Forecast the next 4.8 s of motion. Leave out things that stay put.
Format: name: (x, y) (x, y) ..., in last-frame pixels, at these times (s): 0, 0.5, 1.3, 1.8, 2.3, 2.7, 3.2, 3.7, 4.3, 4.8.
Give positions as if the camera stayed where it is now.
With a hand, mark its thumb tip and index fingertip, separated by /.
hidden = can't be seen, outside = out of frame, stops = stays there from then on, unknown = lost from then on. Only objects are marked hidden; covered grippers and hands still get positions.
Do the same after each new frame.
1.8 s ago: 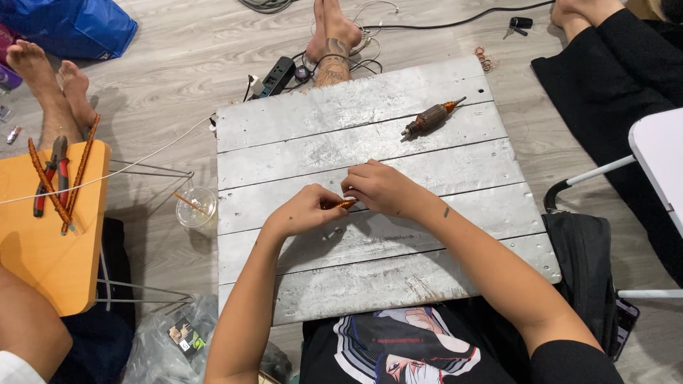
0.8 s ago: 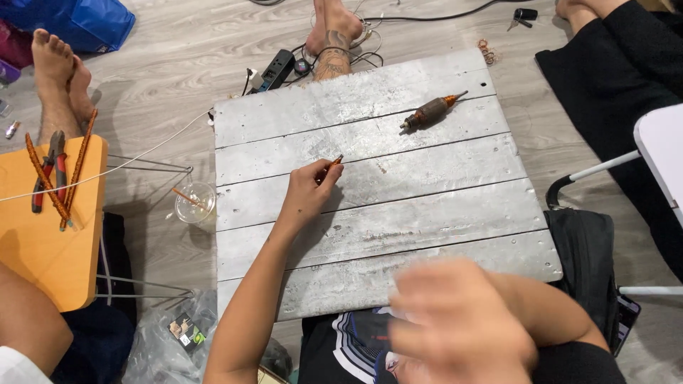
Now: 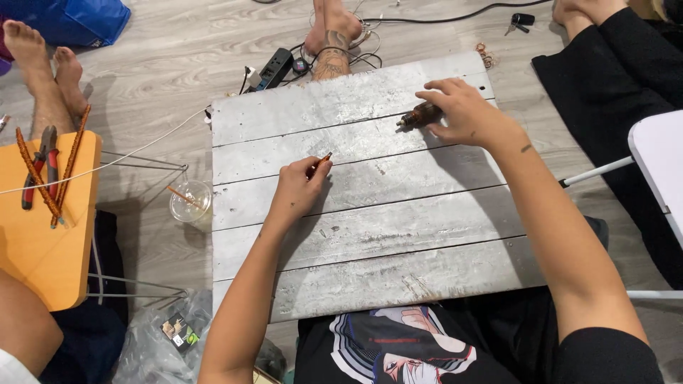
motor armature with copper windings: (426, 113) (417, 123) (413, 134) (416, 120) (412, 177) (428, 123) (436, 176) (463, 162) (435, 133) (424, 126)
metal rod wound with copper wire: (313, 169) (288, 155) (234, 150) (237, 149) (216, 130) (195, 132) (161, 121) (161, 147) (122, 140) (197, 160)
left hand: (328, 164)/(327, 172) (305, 146)/(306, 155) (242, 137)/(253, 147) (247, 136)/(258, 149) (224, 116)/(236, 129) (201, 114)/(215, 127) (161, 96)/(176, 111) (150, 113)/(167, 131) (123, 112)/(144, 133) (208, 154)/(221, 162)
right hand: (429, 128)/(420, 94) (408, 138)/(403, 113) (405, 148)/(407, 130) (403, 119)/(404, 117) (413, 196)/(396, 173) (415, 133)/(425, 123) (436, 188)/(428, 173) (471, 173)/(443, 168) (429, 144)/(437, 133) (422, 140)/(418, 114)

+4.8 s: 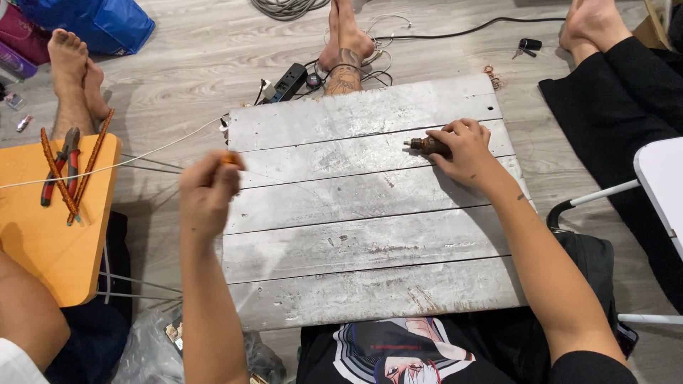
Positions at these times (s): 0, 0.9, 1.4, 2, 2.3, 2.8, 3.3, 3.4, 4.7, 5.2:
motor armature with copper windings: (434, 145) (439, 127) stops
metal rod wound with copper wire: (225, 165) (339, 191) (347, 200) (356, 220) (337, 188) (350, 207) (347, 203) (341, 193) (362, 218) (346, 187)
left hand: (237, 159)/(246, 168) (357, 194)/(353, 193) (363, 205)/(363, 207) (359, 225)/(360, 235) (339, 192)/(344, 200) (352, 211)/(347, 222) (351, 207)/(348, 209) (344, 198)/(343, 198) (367, 223)/(363, 224) (352, 194)/(350, 191)
right hand: (432, 158)/(428, 133) (371, 198)/(371, 201) (372, 202)/(372, 203) (365, 205)/(364, 205) (362, 207)/(359, 207) (365, 212)/(357, 207) (363, 205)/(361, 205) (361, 209)/(361, 207) (370, 200)/(371, 199) (368, 200)/(366, 199)

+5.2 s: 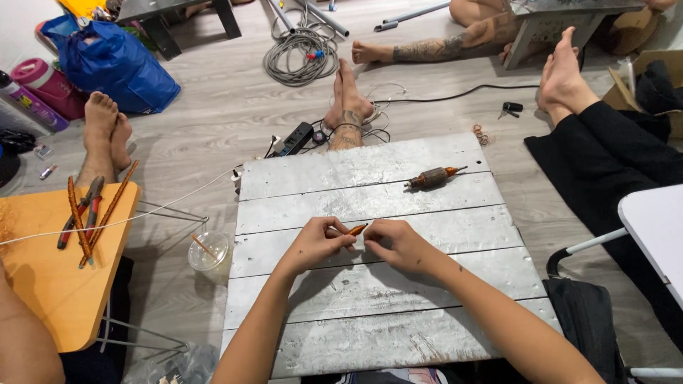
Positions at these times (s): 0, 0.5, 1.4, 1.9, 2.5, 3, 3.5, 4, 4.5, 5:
motor armature with copper windings: (433, 177) (433, 177) (424, 186) (425, 183) (410, 223) (418, 195) (441, 199) (441, 192) (453, 195) (434, 224)
metal rod wound with copper wire: (347, 234) (362, 254) (362, 237) (351, 236) (287, 201) (268, 194) (262, 192) (252, 192) (246, 194) (230, 197)
left hand: (352, 240)/(350, 238) (373, 262)/(368, 262) (372, 239)/(368, 238) (363, 241)/(356, 233) (298, 198)/(291, 201) (273, 187)/(277, 192) (262, 186)/(270, 191) (250, 183)/(261, 190) (238, 186)/(254, 192) (218, 186)/(235, 189)
right hand: (367, 246)/(365, 245) (374, 241)/(375, 240) (440, 192)/(420, 173) (423, 192)/(425, 178) (421, 224)/(404, 224) (416, 207)/(420, 189) (462, 169)/(426, 210) (428, 189)/(448, 205) (460, 173)/(443, 202) (428, 222)/(442, 226)

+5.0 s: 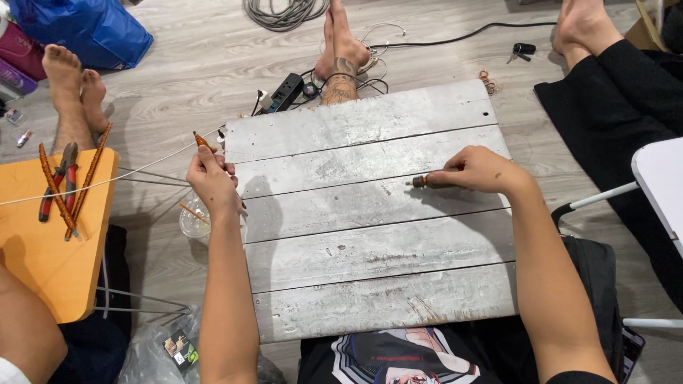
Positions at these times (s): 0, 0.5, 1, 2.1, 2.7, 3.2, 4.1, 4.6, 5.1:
motor armature with copper windings: (438, 180) (450, 139) (475, 128) (458, 136) (483, 128) (481, 153) (464, 127) (469, 132) (472, 134)
metal rod wound with copper wire: (212, 159) (215, 154) (211, 161) (197, 161) (186, 164) (174, 166) (175, 169) (170, 172) (167, 176)
left hand: (197, 147)/(217, 150) (207, 144)/(226, 150) (197, 151)/(217, 154) (185, 150)/(204, 154) (174, 155)/(192, 158) (161, 158)/(180, 160) (163, 160)/(181, 162) (157, 164)/(176, 165) (150, 169)/(168, 169)
right hand: (431, 179)/(445, 182) (437, 147)/(464, 141) (489, 102)/(462, 127) (447, 147)/(473, 134) (466, 137)/(474, 133) (481, 171)/(465, 158) (451, 124)/(454, 122) (470, 110)/(451, 123) (464, 120)/(460, 125)

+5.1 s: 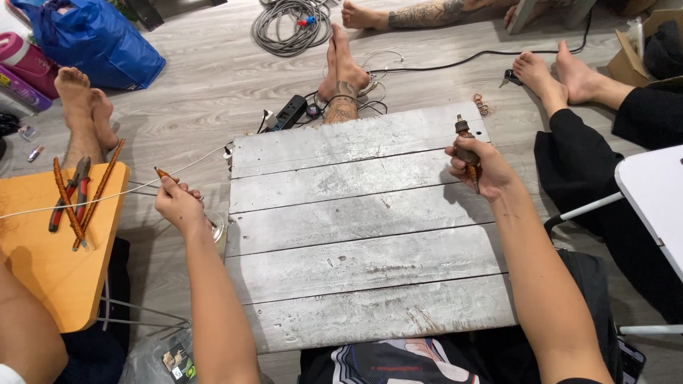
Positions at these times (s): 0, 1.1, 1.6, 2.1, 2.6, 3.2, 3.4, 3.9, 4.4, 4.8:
motor armature with copper windings: (466, 150) (464, 151) (465, 153) (467, 150) (436, 161) (432, 162) (433, 162) (432, 160) (427, 161) (421, 149)
metal rod wound with copper wire: (176, 188) (154, 206) (141, 211) (124, 209) (149, 196) (289, 180) (307, 186) stops
left hand: (161, 180)/(178, 181) (130, 197)/(148, 195) (118, 205)/(137, 203) (100, 203)/(121, 204) (120, 185)/(145, 186) (293, 176)/(303, 185) (311, 184)/(318, 192) stops
right hand: (459, 137)/(454, 142) (447, 154)/(459, 154) (455, 155)/(459, 149) (452, 158)/(466, 139) (428, 171)/(431, 152) (427, 174)/(427, 148) (428, 175)/(426, 146) (429, 174)/(427, 146) (434, 166)/(420, 148) (424, 154)/(413, 139)

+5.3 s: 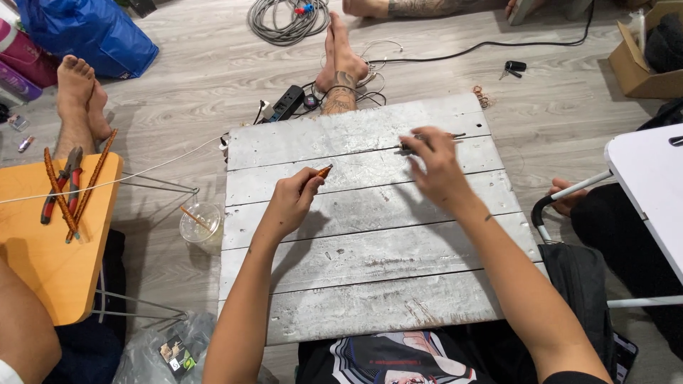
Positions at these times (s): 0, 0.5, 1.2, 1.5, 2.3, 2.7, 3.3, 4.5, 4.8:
metal rod wound with copper wire: (316, 179) (343, 190) (348, 206) (333, 203) (348, 233) (326, 194) (326, 204) (343, 224) (316, 193)
left hand: (320, 176)/(324, 182) (353, 193)/(348, 191) (357, 213)/(356, 210) (336, 211)/(341, 212) (353, 242)/(355, 248) (328, 200)/(332, 212) (331, 211)/(331, 222) (349, 228)/(347, 241) (322, 195)/(320, 212)
right hand: (410, 155)/(400, 138) (352, 206)/(353, 203) (361, 211)/(359, 209) (362, 217)/(360, 217) (362, 210)/(363, 209) (361, 223)/(360, 225) (358, 225)/(356, 224) (361, 216)/(360, 218) (355, 216)/(350, 210)

